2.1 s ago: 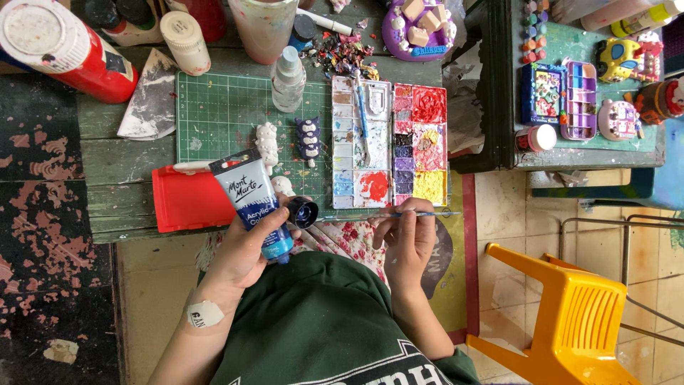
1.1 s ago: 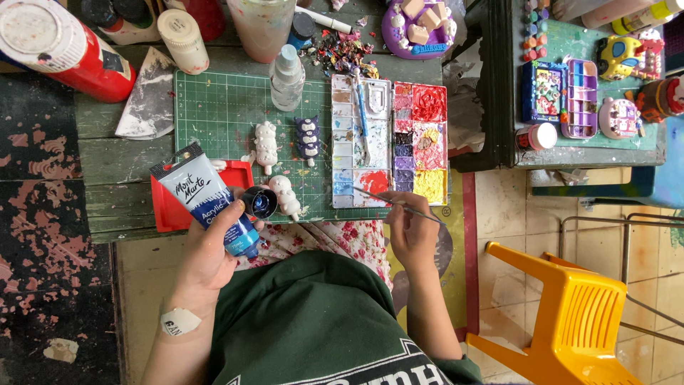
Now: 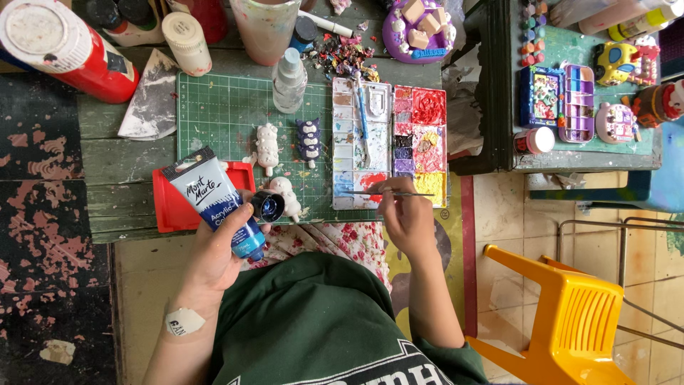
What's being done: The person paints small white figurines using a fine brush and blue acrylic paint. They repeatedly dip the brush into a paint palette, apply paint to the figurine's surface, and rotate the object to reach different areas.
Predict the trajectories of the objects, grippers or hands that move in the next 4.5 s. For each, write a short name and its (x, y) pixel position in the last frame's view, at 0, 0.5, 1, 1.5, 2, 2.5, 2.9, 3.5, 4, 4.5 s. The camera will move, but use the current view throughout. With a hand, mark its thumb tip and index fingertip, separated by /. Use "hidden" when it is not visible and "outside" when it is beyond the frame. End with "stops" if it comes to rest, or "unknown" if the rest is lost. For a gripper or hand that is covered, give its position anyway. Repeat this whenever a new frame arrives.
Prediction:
fine blue paintbrush: (387, 194) (388, 192) (386, 190) (396, 188) (396, 186) (382, 195) (394, 190) (397, 195) (399, 196) (402, 205)
right hand: (387, 190)/(384, 188) (390, 188)/(383, 187) (390, 186)/(384, 185) (402, 183)/(395, 184) (401, 182)/(394, 180) (382, 195)/(374, 191) (396, 187)/(389, 185) (400, 192)/(393, 190) (400, 198)/(398, 191) (416, 202)/(401, 201)

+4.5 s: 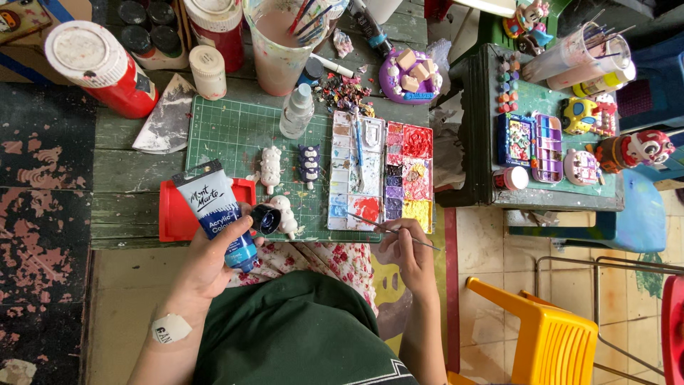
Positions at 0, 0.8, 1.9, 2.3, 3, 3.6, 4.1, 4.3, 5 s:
blue acrylic paint tube: (216, 213) (212, 212) (201, 216) (198, 210) (182, 208) (163, 206) (288, 196) (291, 206) (241, 217)
black tube cap: (266, 219) (262, 217) (251, 218) (250, 214) (233, 205) (213, 202) (331, 203) (333, 211) (312, 221)
fine blue paintbrush: (391, 231) (392, 222) (388, 217) (387, 214) (387, 228) (388, 235) (376, 223) (370, 225) (345, 245)
left hand: (248, 220)/(250, 210) (244, 216)/(245, 203) (232, 214)/(236, 203) (231, 211)/(233, 198) (212, 199)/(213, 188) (193, 197)/(194, 184) (316, 195)/(322, 185) (316, 205)/(323, 195) (265, 205)/(268, 194)
right hand: (404, 229)/(390, 227) (403, 219)/(395, 220) (397, 209)/(388, 215) (389, 216)/(390, 212) (385, 234)/(383, 229) (392, 241)/(393, 236) (337, 228)/(371, 219) (329, 223)/(361, 215) (305, 238)/(338, 232)

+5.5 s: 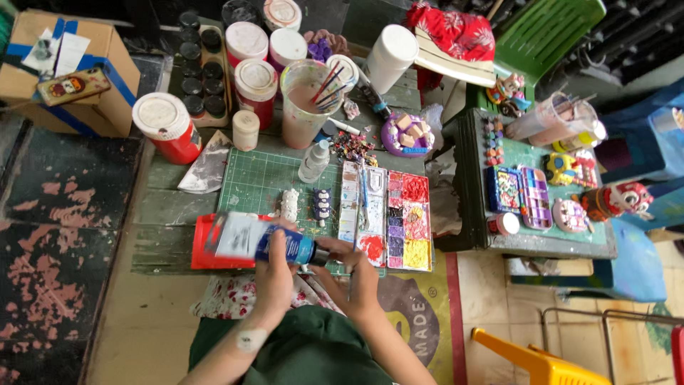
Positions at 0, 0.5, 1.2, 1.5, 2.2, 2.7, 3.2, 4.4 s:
blue acrylic paint tube: (260, 241) (274, 247) (297, 247) (304, 250) (307, 252) (342, 273) (318, 272) (158, 203)
black tube cap: (320, 255) (336, 258) (349, 273) (349, 281) (352, 266) (376, 281) (364, 285) (173, 241)
fine blue paintbrush: (352, 267) (361, 273) (374, 280) (404, 272) hidden hidden (389, 290) (420, 261)
left hand: (280, 225)/(291, 221) (298, 238)/(322, 232) (322, 242)/(340, 238) (330, 246)/(343, 247) (341, 259)/(348, 247) (364, 293)/(376, 271) (333, 292)/(341, 268) (163, 219)/(142, 211)
right hand: (313, 266)/(343, 262) (319, 279)/(352, 264) (327, 279)/(369, 270) (336, 285)/(374, 281) (353, 271)/(377, 260) (398, 278)/(399, 274) (379, 271)/(380, 271) (428, 251)/(422, 259)

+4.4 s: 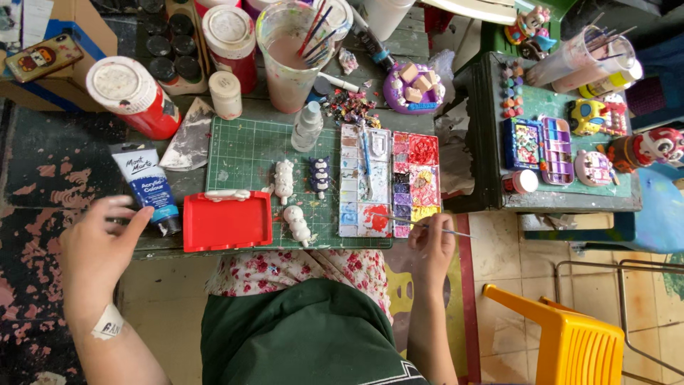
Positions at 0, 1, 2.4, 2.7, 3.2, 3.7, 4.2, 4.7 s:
fine blue paintbrush: (430, 227) (394, 234) (383, 229) (385, 226) (388, 232) (404, 229) (393, 242) (393, 254)
small white figurine: (297, 225) (297, 225) (296, 239) (300, 234) (277, 231) (286, 227) (308, 243) (313, 246)
left hand: (156, 200)/(134, 192) (126, 201)/(103, 200) (288, 253)/(286, 222) (290, 247)/(286, 220) (277, 243)/(265, 216) (280, 241)/(271, 212) (300, 247)/(307, 222) (311, 257)/(310, 228)
right hand: (438, 216)/(431, 225) (387, 230)/(393, 224) (370, 224)/(376, 218) (377, 221)/(381, 214) (380, 229)/(385, 223) (406, 226)/(395, 220) (386, 237)/(386, 231) (384, 248)/(386, 244)

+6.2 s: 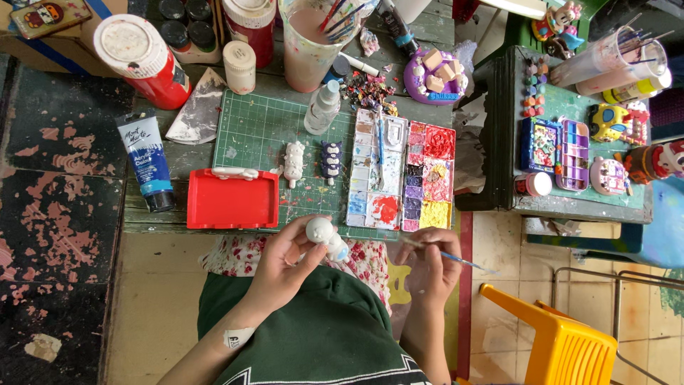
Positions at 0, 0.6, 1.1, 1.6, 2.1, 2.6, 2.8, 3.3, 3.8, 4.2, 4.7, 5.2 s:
fine blue paintbrush: (440, 253) (420, 276) (414, 280) (417, 285) (418, 283) (418, 290) (417, 290) (417, 290) (459, 265) (427, 252) (429, 298) (419, 313)
left hand: (322, 249)/(326, 222) (326, 257)/(317, 235) (327, 257)/(319, 235) (327, 255)/(318, 236) (325, 257)/(315, 236) (323, 255)/(312, 236) (323, 255)/(311, 237) (325, 254)/(313, 236) (319, 243)/(316, 211) (319, 245)/(323, 214) (323, 251)/(320, 225) (327, 258)/(315, 238)
right hand: (432, 247)/(429, 240) (397, 259)/(403, 256) (384, 257)/(398, 257) (384, 258)/(397, 260) (387, 258)/(397, 260) (390, 264)/(401, 265) (386, 267)/(395, 268) (390, 265)/(396, 263) (441, 248)/(438, 246) (409, 249)/(408, 250) (400, 283)/(402, 277) (383, 291)/(384, 288)

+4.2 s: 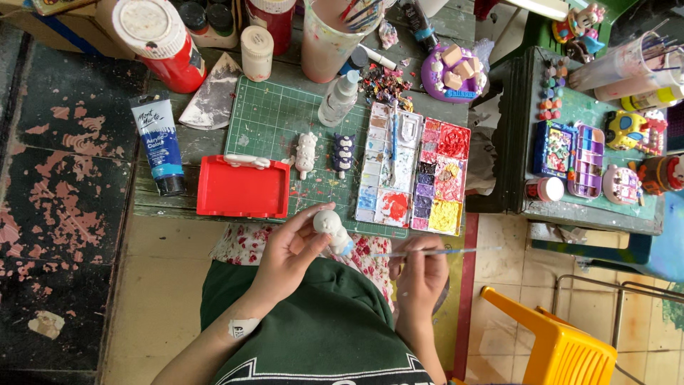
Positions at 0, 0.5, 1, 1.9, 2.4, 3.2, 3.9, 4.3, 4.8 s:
fine blue paintbrush: (433, 251) (433, 297) (422, 311) (431, 294) (429, 309) (455, 241) (402, 215) (434, 241) (428, 232)
small white figurine: (333, 232) (334, 237) (334, 242) (337, 246) (339, 241) (305, 234) (204, 192) (279, 219) (304, 228)
left hand: (326, 238)/(331, 207) (329, 244)/(328, 218) (332, 251)/(322, 230) (334, 253)/(326, 232) (333, 250)/(332, 224) (296, 238)/(296, 208) (195, 202)/(177, 176) (266, 228)/(259, 194) (296, 241)/(291, 207)
right hand: (415, 247)/(414, 247) (404, 280)/(407, 275) (388, 287)/(389, 285) (396, 275)/(396, 271) (390, 281)/(389, 281) (422, 228)/(438, 226) (383, 210)/(391, 210) (408, 230)/(404, 228) (411, 224)/(417, 222)

